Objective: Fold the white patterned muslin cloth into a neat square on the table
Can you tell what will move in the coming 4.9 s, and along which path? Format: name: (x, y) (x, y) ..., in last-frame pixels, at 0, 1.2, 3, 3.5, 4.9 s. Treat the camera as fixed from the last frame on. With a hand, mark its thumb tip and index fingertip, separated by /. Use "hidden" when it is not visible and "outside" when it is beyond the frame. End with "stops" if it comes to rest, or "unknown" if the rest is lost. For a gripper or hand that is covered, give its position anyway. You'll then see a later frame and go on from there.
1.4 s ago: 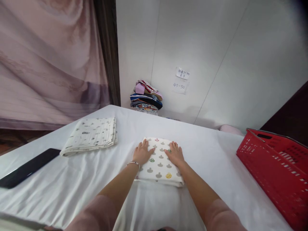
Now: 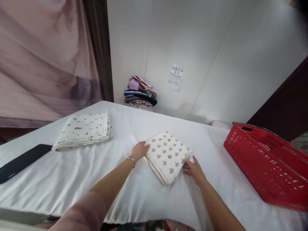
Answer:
white cloth with rows of grey motifs: (167, 157) (167, 156) (172, 160) (163, 150) (151, 145)
left hand: (149, 144)/(146, 143) (161, 164)/(159, 152) (159, 156)/(157, 154) (150, 144)/(150, 140) (134, 151)/(130, 149)
right hand: (187, 158)/(194, 155) (180, 155)/(185, 148) (179, 153)/(180, 152) (174, 146)/(174, 144) (168, 155)/(171, 148)

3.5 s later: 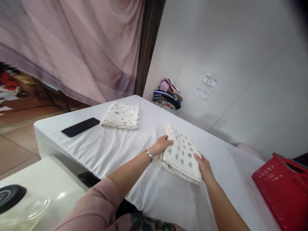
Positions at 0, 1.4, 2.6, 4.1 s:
white cloth with rows of grey motifs: (182, 155) (170, 145) (170, 145) (176, 157)
left hand: (173, 144)/(172, 141) (155, 145)/(151, 142) (162, 149)/(161, 141) (165, 149)/(166, 152)
right hand: (195, 155)/(194, 153) (185, 162)/(188, 155) (174, 141)/(179, 137) (188, 157)/(185, 156)

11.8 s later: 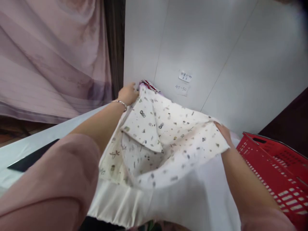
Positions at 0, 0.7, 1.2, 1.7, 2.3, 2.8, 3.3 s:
white muslin cloth with small scattered prints: (161, 141) (152, 155) (157, 163) (160, 166) (149, 169) (146, 159) (148, 159)
left hand: (139, 89)/(134, 92) (156, 161)/(156, 163) (146, 158)/(148, 154) (134, 170)/(133, 167) (73, 150)/(72, 152) (74, 129)/(72, 132) (113, 137)/(111, 136)

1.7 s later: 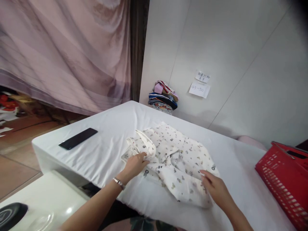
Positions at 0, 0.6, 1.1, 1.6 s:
white muslin cloth with small scattered prints: (171, 162) (161, 163) (160, 153) (161, 153)
left hand: (147, 161)/(147, 159) (101, 136)/(100, 138) (103, 119)/(102, 122) (131, 130)/(129, 129)
right hand: (202, 179)/(198, 174) (163, 210)/(157, 201) (212, 149)/(214, 149) (184, 179)/(182, 184)

